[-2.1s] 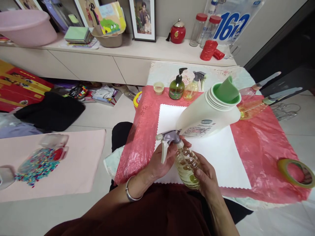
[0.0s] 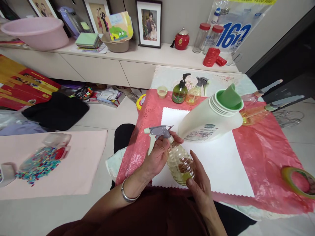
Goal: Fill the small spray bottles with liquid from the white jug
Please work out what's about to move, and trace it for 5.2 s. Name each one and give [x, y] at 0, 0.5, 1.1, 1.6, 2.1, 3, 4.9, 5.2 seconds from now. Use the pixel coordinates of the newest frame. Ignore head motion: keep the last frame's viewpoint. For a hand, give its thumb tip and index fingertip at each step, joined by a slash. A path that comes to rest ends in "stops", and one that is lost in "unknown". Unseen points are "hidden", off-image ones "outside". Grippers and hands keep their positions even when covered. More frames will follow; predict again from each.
yellow ribbed spray bottle: [180, 162] [193, 178] [274, 115] [223, 102] [217, 102] [228, 27] [178, 103] [180, 103]
right hand: [188, 177]/[192, 152] [189, 189]/[194, 159] [261, 121]/[279, 107] [216, 104]/[226, 100] [212, 102]/[221, 98] [207, 58]/[213, 2] [249, 130]/[253, 129] [248, 130]/[252, 130]

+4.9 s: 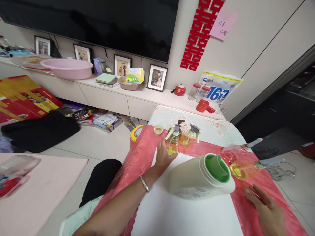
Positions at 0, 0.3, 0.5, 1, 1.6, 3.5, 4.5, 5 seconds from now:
left hand: [175, 154]/[167, 138] [177, 154]/[171, 140] [178, 155]/[171, 139] [177, 155]/[170, 143] [173, 154]/[168, 139] [166, 165]/[157, 149] outside outside
right hand: [247, 189]/[251, 187] [246, 189]/[250, 188] [245, 189]/[249, 188] [243, 190]/[248, 187] [243, 191]/[247, 189] [236, 167]/[246, 164] unknown

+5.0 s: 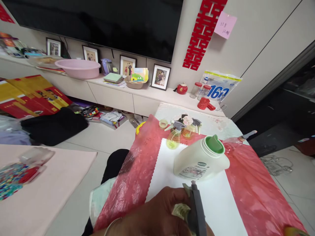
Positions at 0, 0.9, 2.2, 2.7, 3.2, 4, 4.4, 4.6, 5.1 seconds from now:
yellow ribbed spray bottle: [184, 216] [186, 208] [186, 217] [194, 212] [219, 182] [247, 149] [246, 146] [247, 145] [253, 144]
gray spray head with tube: [197, 208] [193, 191] [196, 192] [183, 179] [165, 165] [169, 172] stops
left hand: outside/[207, 220] [198, 212]/[194, 189] [197, 211]/[194, 188] [190, 200]/[186, 176] [165, 176]/[168, 164] [169, 181]/[172, 172] stops

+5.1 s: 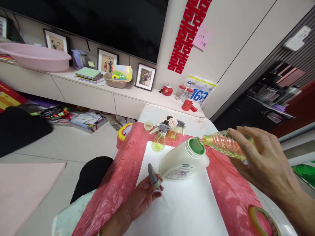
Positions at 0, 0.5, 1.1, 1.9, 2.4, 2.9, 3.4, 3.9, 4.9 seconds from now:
yellow ribbed spray bottle: [227, 144] [226, 142] [225, 141] [225, 138] [225, 138] [202, 175] [184, 203] [174, 207] [168, 212]
gray spray head with tube: [154, 178] [154, 177] [153, 177] [153, 177] [153, 177] [145, 172] [133, 162] [151, 177] [153, 177]
left hand: [155, 187]/[158, 177] [155, 186]/[158, 177] [155, 186]/[158, 177] [155, 186]/[158, 177] [155, 186]/[158, 177] [147, 180]/[149, 170] [138, 173]/[137, 161] [156, 191]/[158, 174] [160, 191]/[160, 180]
right hand: [233, 149]/[230, 130] [238, 146]/[229, 130] [233, 142]/[228, 130] [239, 139]/[223, 130] [236, 138]/[219, 130] unknown

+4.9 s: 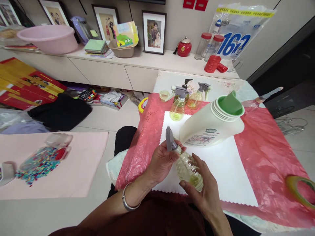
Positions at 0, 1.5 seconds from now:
gray spray head with tube: [172, 141] [180, 141]
right hand: [183, 178]/[192, 155] [191, 183]/[186, 157]

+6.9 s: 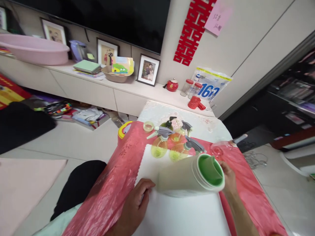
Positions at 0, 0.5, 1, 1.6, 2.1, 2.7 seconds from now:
pink spray bottle: [221, 149] [226, 149] [244, 162] hidden hidden outside
left hand: [148, 190]/[155, 188] [150, 190]/[155, 187] [150, 189]/[156, 186] [163, 228]/[170, 217] outside outside/[172, 202]

